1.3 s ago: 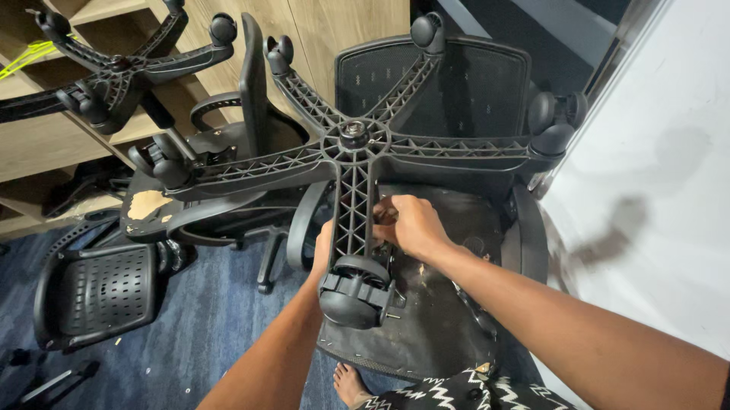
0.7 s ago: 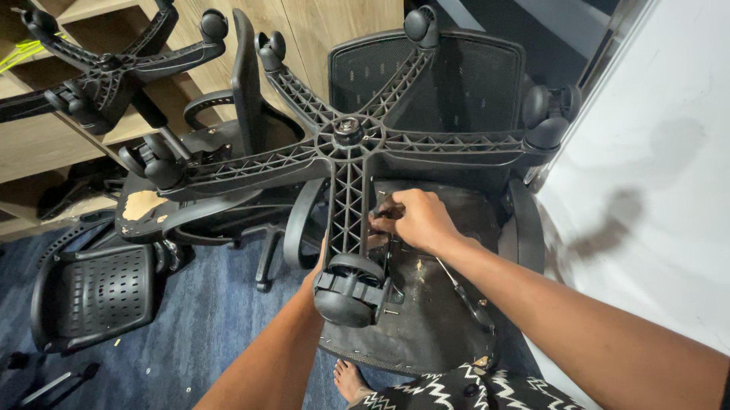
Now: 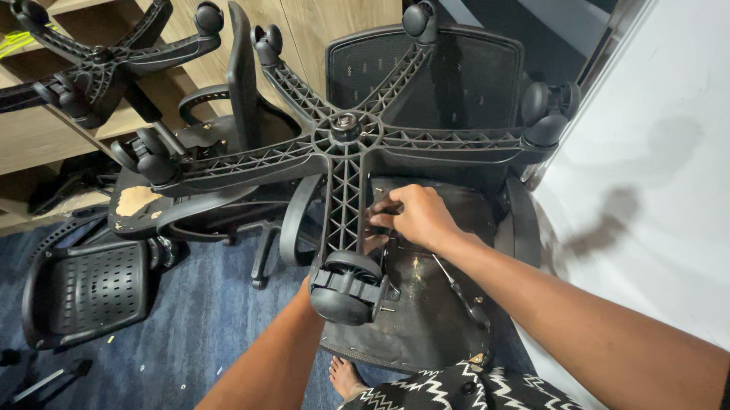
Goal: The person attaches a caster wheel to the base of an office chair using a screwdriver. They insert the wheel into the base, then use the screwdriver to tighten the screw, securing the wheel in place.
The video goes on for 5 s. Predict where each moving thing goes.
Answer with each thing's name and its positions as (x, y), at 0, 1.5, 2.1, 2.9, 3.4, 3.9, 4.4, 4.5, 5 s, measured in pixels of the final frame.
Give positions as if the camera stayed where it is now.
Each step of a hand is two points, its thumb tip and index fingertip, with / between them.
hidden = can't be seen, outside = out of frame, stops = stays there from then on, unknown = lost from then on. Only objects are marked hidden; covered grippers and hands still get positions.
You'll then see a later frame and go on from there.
screwdriver with thick black handle: (386, 207) (383, 213) (382, 215) (379, 223) (378, 225) (381, 222) (377, 224) stops
left hand: (377, 237)/(379, 229) (372, 247)/(373, 227) (373, 250)/(372, 234) (359, 247)/(367, 240) (362, 250)/(366, 238) (370, 263)/(370, 254) (372, 253)/(372, 237) (371, 255)/(373, 241) (346, 240)/(356, 239)
right hand: (376, 219)/(377, 209) (375, 229)/(378, 213) (375, 231)/(379, 217) (370, 241)/(372, 219) (363, 238)/(378, 231) (364, 241)/(384, 224) (368, 244)/(380, 222) (363, 240)/(384, 222) (365, 243)/(367, 218)

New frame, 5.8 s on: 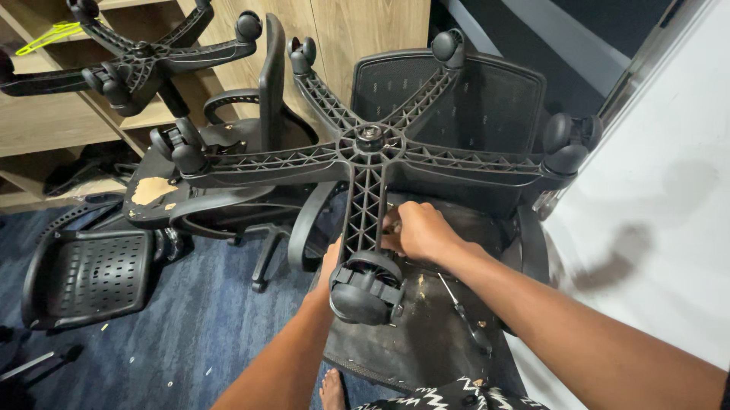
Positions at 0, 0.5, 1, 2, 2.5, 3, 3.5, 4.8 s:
screwdriver with thick black handle: (392, 228) (392, 230) (389, 237) (387, 234) (391, 234) (393, 235) (390, 238) (410, 241)
left hand: (369, 250)/(368, 239) (367, 253)/(370, 248) (364, 252)/(366, 248) (379, 263)/(376, 257) (377, 265)/(375, 242) (376, 263)/(371, 247) (379, 266)/(377, 250) (361, 253)/(362, 246)
right hand: (385, 243)/(389, 231) (387, 251)/(394, 228) (384, 254)/(391, 230) (380, 249)/(387, 229) (375, 246)/(387, 236) (383, 250)/(392, 232) (387, 252)/(396, 232) (408, 245)/(410, 234)

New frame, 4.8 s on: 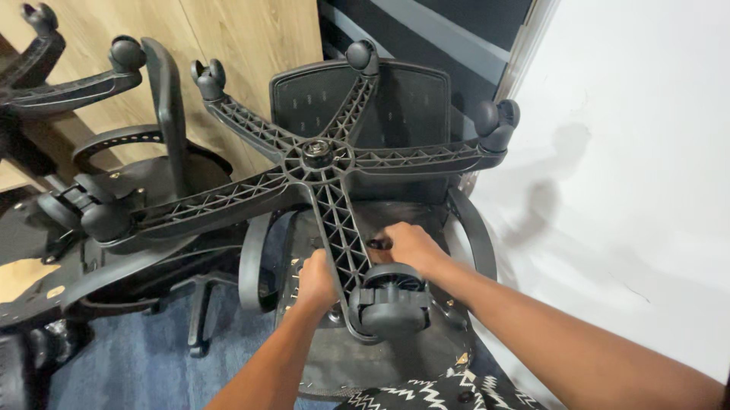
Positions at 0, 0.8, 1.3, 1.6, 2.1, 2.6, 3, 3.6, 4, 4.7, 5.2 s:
left hand: (330, 269)/(329, 262) (357, 278)/(354, 264) (352, 269)/(347, 259) (358, 273)/(353, 261) (334, 270)/(334, 262) (342, 274)/(343, 266) (339, 273)/(344, 264) (346, 274)/(344, 263) (339, 274)/(337, 265) (341, 278)/(346, 266) (339, 275)/(342, 270)
right hand: (380, 248)/(377, 238) (377, 262)/(374, 247) (372, 253)/(378, 246) (367, 258)/(378, 245) (377, 248)/(375, 241) (381, 258)/(379, 248) (381, 251)/(380, 245) (377, 258)/(373, 246) (379, 256)/(378, 246) (376, 261)/(379, 250) (375, 263)/(379, 247)

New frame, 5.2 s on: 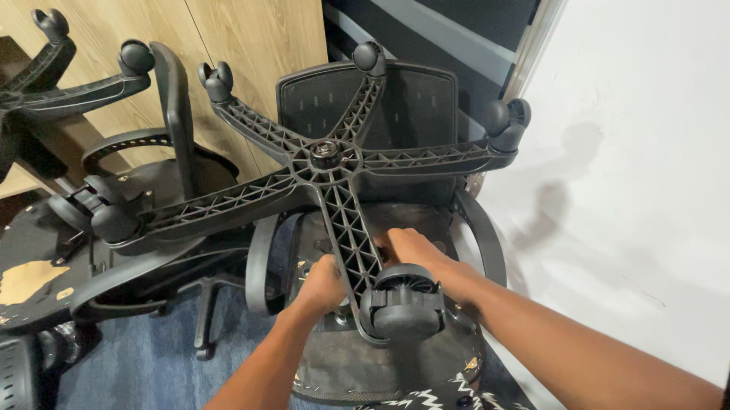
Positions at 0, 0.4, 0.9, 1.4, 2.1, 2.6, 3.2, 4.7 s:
screwdriver with thick black handle: (383, 253) (382, 251) (384, 255) (384, 256) (374, 256) (369, 260) (375, 263) hidden
left hand: (346, 279)/(349, 274) (350, 279)/(351, 272) (349, 281)/(349, 277) (355, 285)/(357, 275) (356, 277)/(357, 261) (356, 284)/(358, 269) (353, 285)/(350, 275) (350, 288)/(356, 266)
right hand: (382, 266)/(386, 250) (381, 267)/(386, 255) (381, 267)/(389, 250) (386, 269)/(381, 260) (371, 272)/(363, 252) (370, 279)/(379, 271) (369, 278)/(368, 268) (385, 276)/(374, 257)

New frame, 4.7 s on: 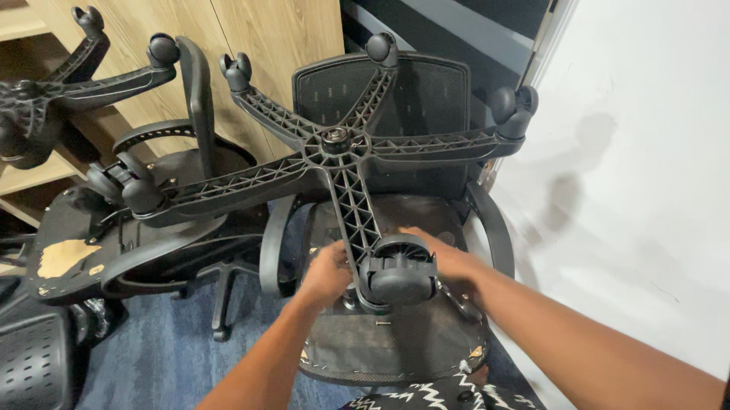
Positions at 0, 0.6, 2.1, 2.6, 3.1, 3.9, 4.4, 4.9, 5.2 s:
screwdriver with thick black handle: hidden (471, 103) (391, 149) (399, 136) (392, 144) (393, 147) (393, 154) (399, 145) (402, 149)
left hand: (359, 271)/(366, 251) (305, 158)/(296, 169) (393, 168)/(382, 133) (396, 163)/(389, 125) (393, 168)/(384, 137) (395, 168)/(381, 144) (400, 169)/(383, 136) (394, 169)/(386, 136) (398, 165)/(388, 135)
right hand: (392, 260)/(384, 242) (470, 97)/(464, 98) (391, 137)/(426, 163) (406, 130)/(418, 133) (409, 148)/(406, 131) (412, 154)/(407, 133) (406, 135)/(435, 172) (414, 146)/(429, 137) (415, 129)/(445, 167)

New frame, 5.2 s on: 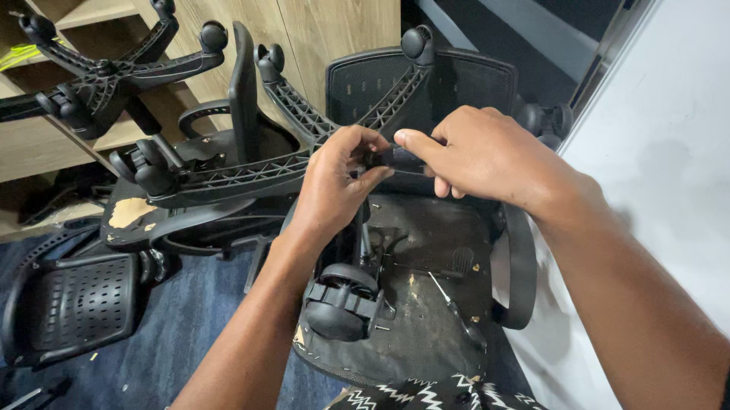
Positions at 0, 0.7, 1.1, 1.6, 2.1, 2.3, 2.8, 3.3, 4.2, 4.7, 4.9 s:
right hand: (402, 139)/(439, 180) (399, 143)/(434, 173) (403, 151)/(428, 145) (402, 153)/(434, 156) (399, 160)/(428, 151) (407, 145)/(444, 196) (408, 143)/(445, 170) (411, 159)/(428, 135) (396, 173)/(406, 136) (410, 146)/(444, 175) (391, 155)/(416, 138)

